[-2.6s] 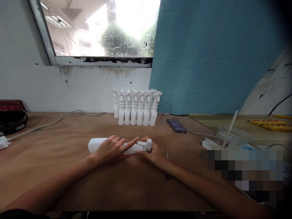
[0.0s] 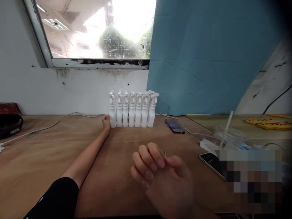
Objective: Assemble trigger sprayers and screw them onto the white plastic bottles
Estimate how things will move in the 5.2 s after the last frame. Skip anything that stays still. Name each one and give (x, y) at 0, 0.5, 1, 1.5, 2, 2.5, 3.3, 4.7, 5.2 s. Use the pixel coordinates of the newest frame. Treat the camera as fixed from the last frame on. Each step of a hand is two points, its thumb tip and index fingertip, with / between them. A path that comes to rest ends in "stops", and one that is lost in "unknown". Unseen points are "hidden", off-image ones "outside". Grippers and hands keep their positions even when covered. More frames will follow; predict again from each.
left hand: (108, 115)/(107, 114) (108, 115)/(108, 117) (108, 115)/(108, 117) (109, 115)/(108, 117) (109, 114)/(108, 117) (117, 116)/(115, 119) (154, 201)/(161, 199) (151, 192)/(155, 193) (150, 189)/(153, 195)
right hand: (167, 167)/(165, 179) (170, 168)/(167, 178) (176, 177)/(172, 185) (176, 181)/(173, 189) (175, 182)/(172, 189) (175, 174)/(171, 182) (175, 201)/(171, 201) (172, 198)/(165, 198) (166, 201)/(159, 200)

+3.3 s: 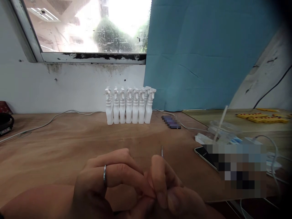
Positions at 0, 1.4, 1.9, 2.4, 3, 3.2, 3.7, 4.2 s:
left hand: (150, 198)/(157, 198) (148, 190)/(151, 191) (147, 187)/(149, 194) (144, 193)/(148, 194) (139, 185)/(140, 192) (141, 186)/(140, 193) (145, 186)/(143, 192) (143, 190)/(140, 195)
right hand: (172, 200)/(168, 197) (169, 196)/(162, 195) (163, 199)/(156, 197) (167, 195)/(160, 193) (161, 196)/(155, 195) (161, 193)/(153, 193) (163, 194)/(155, 193) (160, 197)/(156, 194)

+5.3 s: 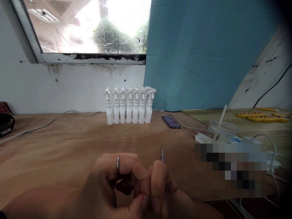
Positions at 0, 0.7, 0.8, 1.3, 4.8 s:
left hand: (146, 195)/(141, 203) (149, 193)/(151, 194) (151, 194)/(154, 195) (146, 190)/(144, 197) outside
right hand: (161, 199)/(162, 202) (166, 193)/(166, 200) (167, 196)/(166, 200) (159, 205)/(164, 203) outside

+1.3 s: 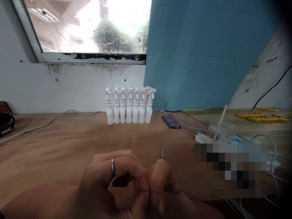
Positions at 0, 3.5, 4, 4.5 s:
left hand: (147, 189)/(144, 196) outside (151, 218)/outside outside
right hand: (159, 204)/(163, 202) outside outside outside

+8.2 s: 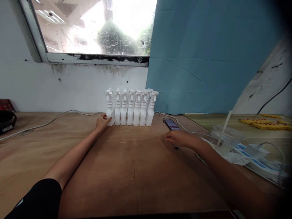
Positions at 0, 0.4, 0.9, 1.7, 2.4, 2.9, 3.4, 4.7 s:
white plastic bottle: (110, 114) (112, 127) (134, 163) (136, 164) (95, 127) (78, 109) (78, 111) (79, 112)
white trigger sprayer: (109, 92) (121, 98) (161, 125) (161, 125) (187, 108) (173, 117) (168, 121) (127, 139)
small screwdriver: (176, 147) (176, 147) (176, 147) (176, 147) (176, 147) (176, 147) (176, 147) (160, 142)
thin white dip tube: hidden hidden hidden hidden (174, 147) (195, 159) hidden (190, 153)
left hand: (111, 118)/(108, 115) (102, 128)/(104, 123) (130, 151)/(129, 148) (131, 155)/(131, 146) (90, 130)/(94, 128) (85, 117)/(70, 112) (80, 115)/(73, 115) (128, 134)/(129, 141)
right hand: (166, 139)/(170, 143) (151, 132)/(148, 132) (158, 131)/(156, 128) (157, 133)/(154, 129) (188, 113)/(178, 115) (172, 118)/(177, 124) (169, 124)/(169, 125) (171, 146)/(160, 146)

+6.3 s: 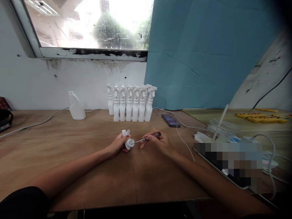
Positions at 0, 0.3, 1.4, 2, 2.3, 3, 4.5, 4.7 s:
white trigger sprayer: (128, 141) (126, 136) (147, 137) (158, 137) stops
small screwdriver: (148, 138) (143, 143) (172, 127) (171, 126) (170, 127) (169, 128) (185, 122) (185, 122)
white plastic bottle with trigger sprayer: (116, 106) (116, 106) (116, 106) (116, 106) (116, 106) (116, 106) (150, 135) (147, 132)
left hand: (130, 133)/(128, 138) (128, 130)/(128, 138) (149, 134)/(148, 137) (181, 181)/(172, 186) unknown
right hand: (148, 136)/(147, 139) (143, 146)/(140, 143) (162, 128)/(168, 136) (161, 124)/(167, 134) (160, 125)/(167, 134) (159, 127)/(162, 134) (168, 118)/(171, 124) (165, 121)/(167, 123)

